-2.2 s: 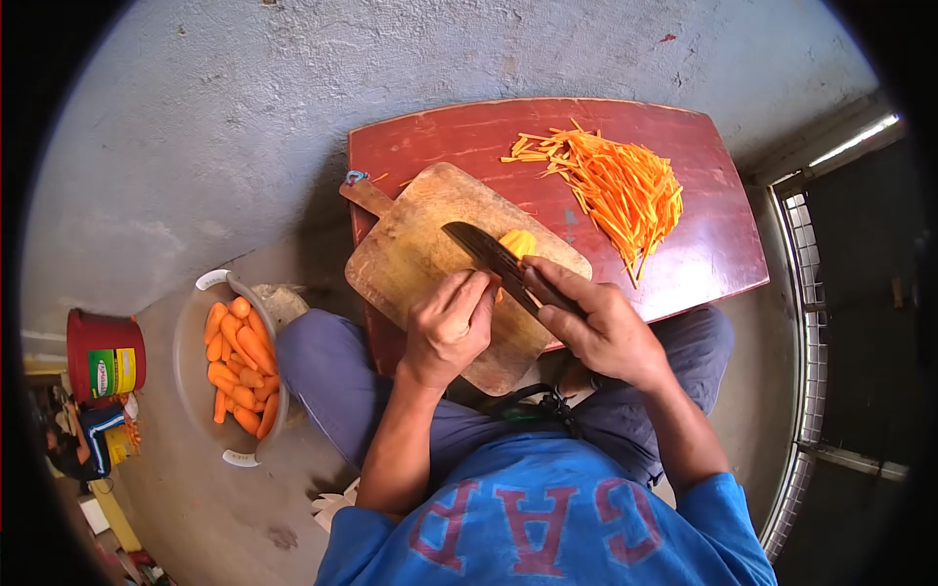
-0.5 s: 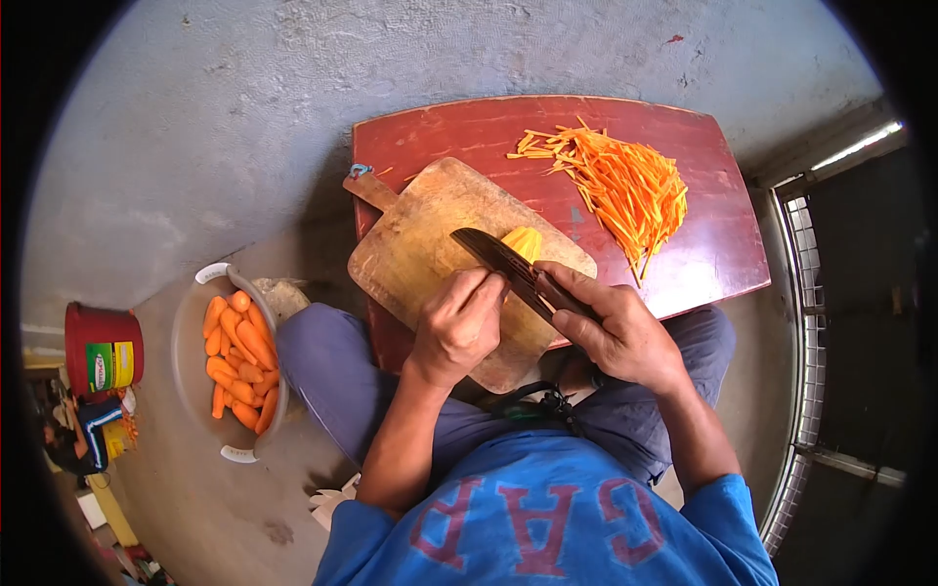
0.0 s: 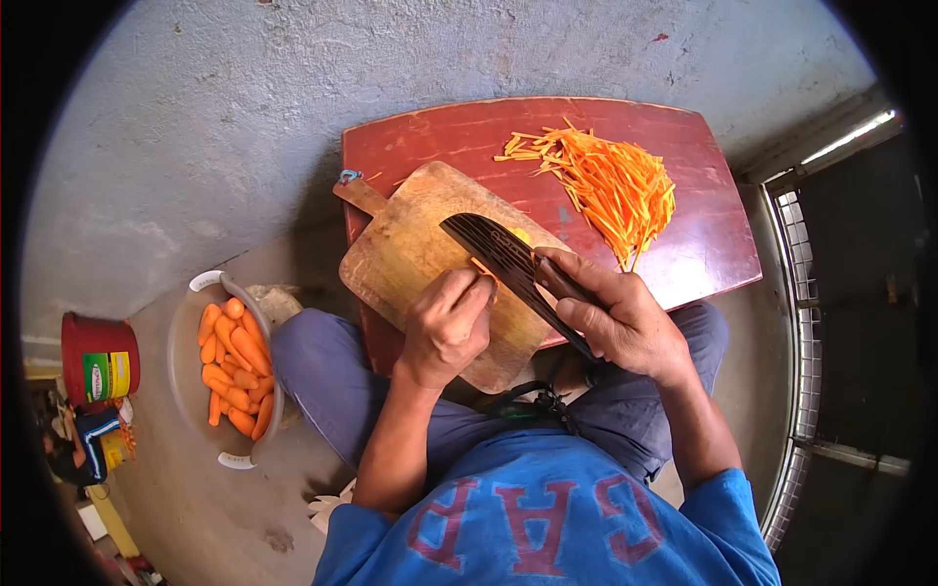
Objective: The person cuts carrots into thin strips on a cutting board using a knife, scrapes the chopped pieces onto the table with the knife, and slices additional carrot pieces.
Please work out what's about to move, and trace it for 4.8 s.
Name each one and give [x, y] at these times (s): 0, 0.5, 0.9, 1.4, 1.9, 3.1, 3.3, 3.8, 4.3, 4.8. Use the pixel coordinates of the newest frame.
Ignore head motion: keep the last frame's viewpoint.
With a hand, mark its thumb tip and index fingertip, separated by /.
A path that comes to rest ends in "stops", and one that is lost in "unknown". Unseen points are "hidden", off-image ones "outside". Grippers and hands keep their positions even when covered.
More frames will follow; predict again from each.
kitchen knife with dark blade: [519, 271] [517, 273] [510, 271] [495, 279] [514, 273] [501, 276] [493, 286] [512, 258] [572, 243] [554, 320]
carrot piece: [482, 270] [486, 279] [490, 293] [490, 293] [491, 294] [487, 299] [487, 295] [487, 284] [494, 271] [466, 314]
left hand: [480, 294]/[491, 279] [476, 293]/[489, 277] [477, 291]/[489, 279] [483, 289]/[490, 280] [481, 288]/[487, 280] [467, 291]/[482, 280] [472, 290]/[483, 279] [490, 299]/[482, 278] [501, 292]/[497, 263] [481, 329]/[455, 286]
right hand: [562, 310]/[547, 260] [556, 308]/[546, 260] [542, 303]/[533, 257] [521, 311]/[512, 266] [552, 296]/[533, 255] [529, 311]/[518, 258] [518, 322]/[505, 270] [547, 279]/[539, 228] [605, 258]/[577, 238] [592, 367]/[578, 328]

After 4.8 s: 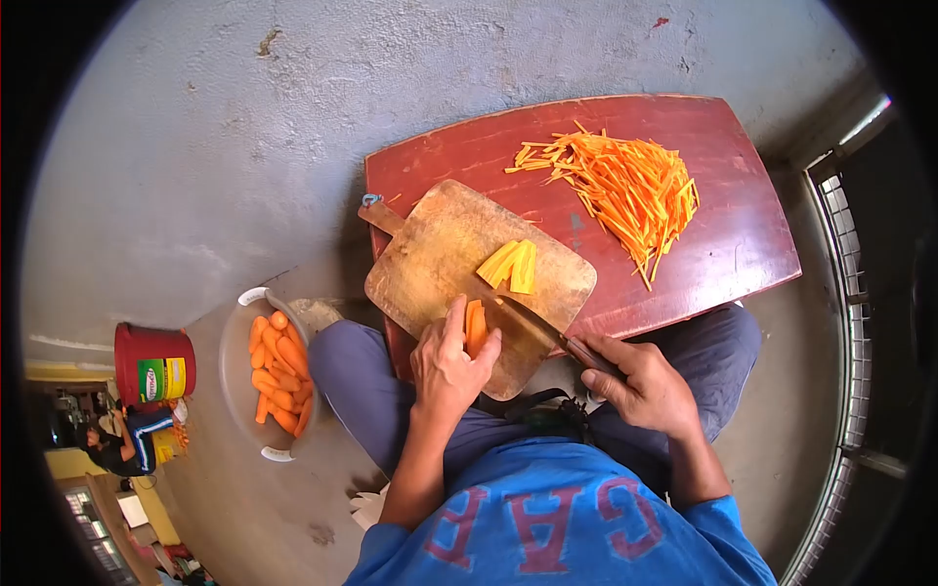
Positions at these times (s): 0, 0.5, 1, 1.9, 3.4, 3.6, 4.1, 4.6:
kitchen knife with dark blade: [548, 331] [531, 322] [518, 320] [510, 346] [496, 326] [500, 342] stops
carrot piece: [475, 325] [492, 314] [485, 313] [483, 307] [493, 308] stops
left hand: [490, 339]/[463, 299] [506, 348]/[488, 314] [497, 343]/[485, 316] [489, 333]/[483, 306] [485, 337]/[488, 315] stops
right hand: [585, 379]/[575, 339] [551, 359]/[550, 322] [538, 361]/[539, 326] [533, 402]/[535, 345] [513, 376]/[511, 334] [514, 387]/[521, 353] stops

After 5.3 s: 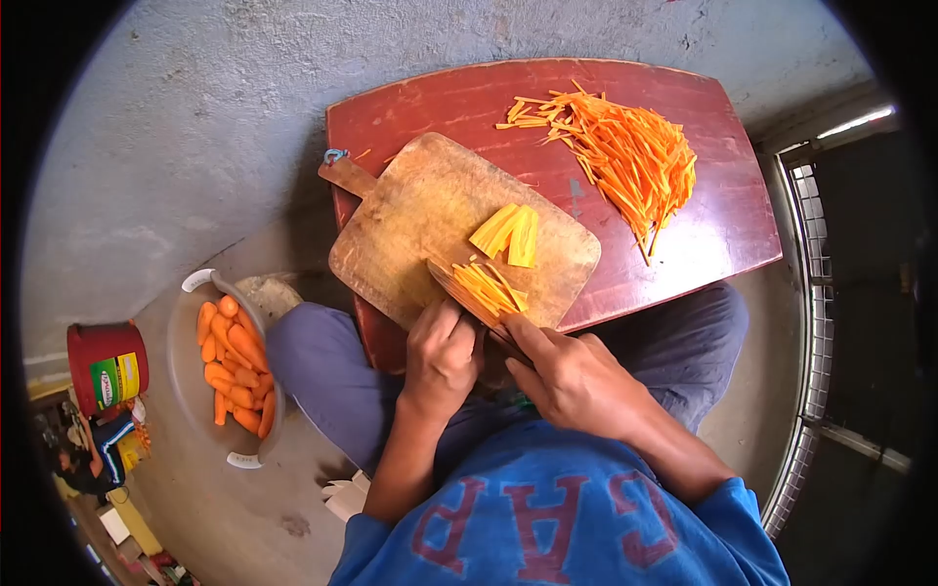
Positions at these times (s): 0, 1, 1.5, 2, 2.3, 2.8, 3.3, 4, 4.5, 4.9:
kitchen knife with dark blade: [488, 318] [493, 324] [485, 321] [485, 324] [498, 294] [520, 290] [587, 264] [602, 280] [511, 367] [537, 304]
carrot piece: [488, 289] [488, 293] [487, 291] [487, 291] [477, 304] [499, 280] stops
stack of carrot slices: [494, 230] [494, 230] [494, 230] [494, 230] [494, 230] [494, 230] [499, 230] [477, 209] [412, 267] [420, 279]
left hand: [474, 328]/[480, 309] [466, 338]/[474, 318] [467, 341]/[473, 316] [466, 338]/[467, 333] [482, 324]/[481, 314] [465, 312]/[471, 294] [496, 255]/[490, 220] [483, 225]/[475, 183] [413, 276]/[391, 236] [421, 290]/[392, 247]
right hand: [513, 374]/[513, 329] [524, 377]/[518, 332] [515, 374]/[504, 330] [513, 372]/[503, 329] [525, 332]/[511, 297] [551, 335]/[533, 296] [619, 304]/[594, 270] [620, 314]/[601, 289] [555, 408]/[539, 367] [566, 343]/[557, 310]

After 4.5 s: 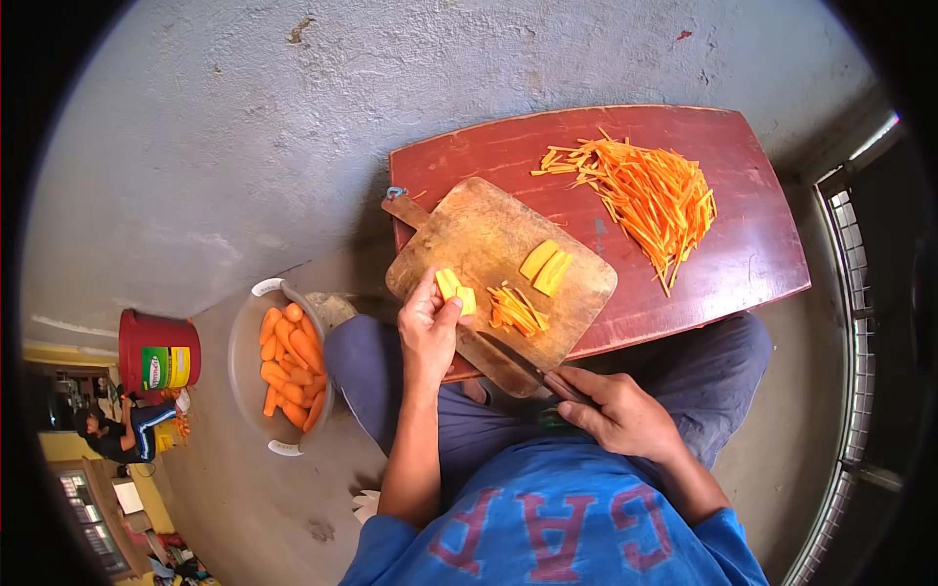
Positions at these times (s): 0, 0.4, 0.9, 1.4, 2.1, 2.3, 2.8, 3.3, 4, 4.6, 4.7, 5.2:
kitchen knife with dark blade: [525, 371] [550, 319] [526, 336] [526, 342] [506, 323] [516, 337] [501, 326] [493, 320] [495, 330] [504, 346] [503, 340] [489, 332]
stack of carrot slices: [456, 290] [461, 301] [484, 317] [487, 311] [496, 308] [496, 312] [501, 313] [500, 311] [494, 312] stops
left hand: [455, 297]/[439, 263] [461, 309]/[439, 272] [488, 336]/[473, 301] [498, 330]/[494, 313] [490, 338]/[491, 313] [492, 338]/[491, 316] [492, 340]/[491, 322] [490, 344]/[490, 327] [485, 352]/[487, 337] [480, 349]/[485, 328] [479, 347]/[483, 329] [477, 352]/[481, 337]
right hand: [559, 409]/[550, 373] [572, 353]/[569, 327] [550, 368]/[544, 341] [549, 382]/[546, 342] [526, 364]/[519, 324] [537, 372]/[533, 336] [523, 369]/[518, 333] [513, 360]/[508, 327] [517, 372]/[516, 341] [526, 378]/[515, 337] [526, 379]/[518, 343] [511, 369]/[510, 345]

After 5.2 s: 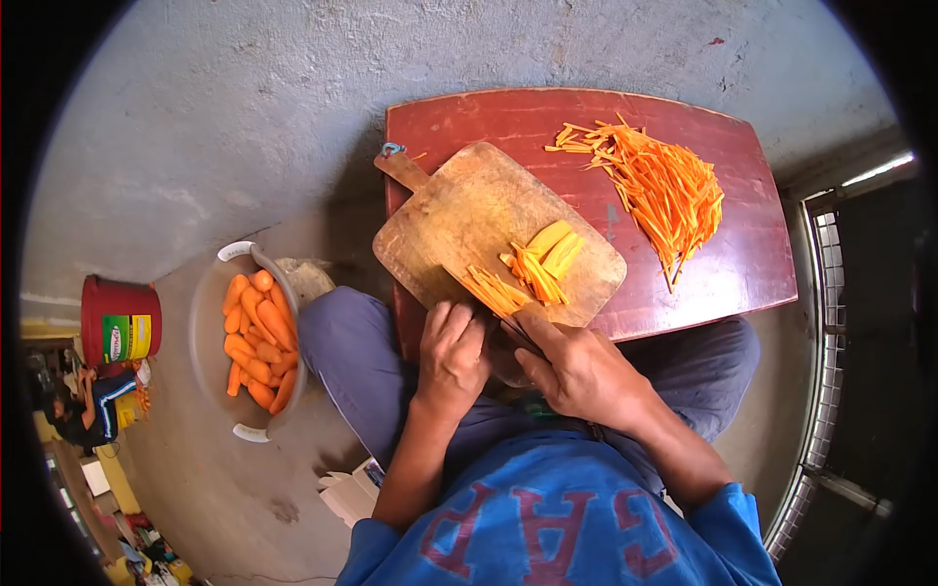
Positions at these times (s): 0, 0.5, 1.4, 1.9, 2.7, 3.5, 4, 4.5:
kitchen knife with dark blade: [501, 318] [513, 333] [517, 343] [513, 347] [602, 303] [647, 299] [634, 302] [628, 301]
stack of carrot slices: [497, 293] [492, 303] [493, 312] [495, 315] [612, 330] stops
stack of carrot slices: [555, 248] [555, 248] [555, 248] [555, 248] [555, 248] [574, 231] [578, 243] [487, 205]
left hand: [478, 337]/[485, 321] [475, 339]/[486, 319] [472, 340]/[485, 319] [471, 342]/[480, 330] [526, 261]/[522, 236] [571, 239]/[575, 217] [571, 257]/[575, 236] [493, 207]/[497, 192]
right hand: [524, 361]/[525, 335] [535, 376]/[535, 342] [536, 382]/[527, 344] [532, 392]/[524, 345] [622, 364]/[621, 328] [665, 341]/[649, 313] [647, 347]/[639, 316] [641, 348]/[634, 315]

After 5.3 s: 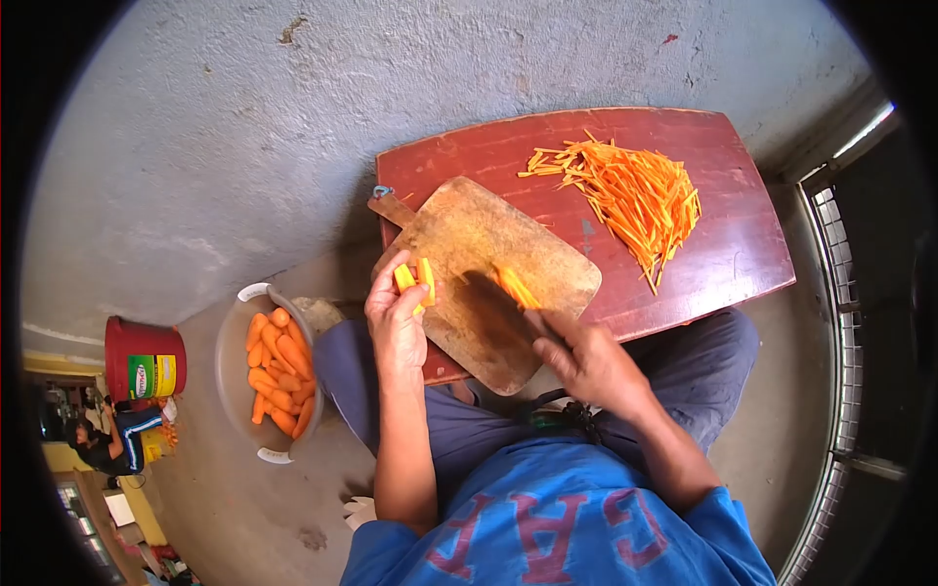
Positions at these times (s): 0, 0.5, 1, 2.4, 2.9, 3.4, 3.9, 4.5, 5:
kitchen knife with dark blade: [523, 316] [581, 264] [537, 319] [504, 310] [510, 319] [505, 319] [497, 311] [498, 308] [500, 316]
stack of carrot slices: [416, 283] [491, 298] stops
left hand: [421, 285]/[407, 252] [498, 311]/[480, 271] [496, 312]/[484, 278] [491, 321]/[495, 290] [483, 316]/[490, 295] [483, 318]/[489, 300] [483, 317]/[488, 305] stops
right hand: [540, 346]/[534, 318] [603, 294]/[598, 269] [561, 357]/[556, 327] [526, 356]/[525, 326] [532, 358]/[529, 327] [527, 360]/[526, 330] [519, 354]/[515, 323] stops

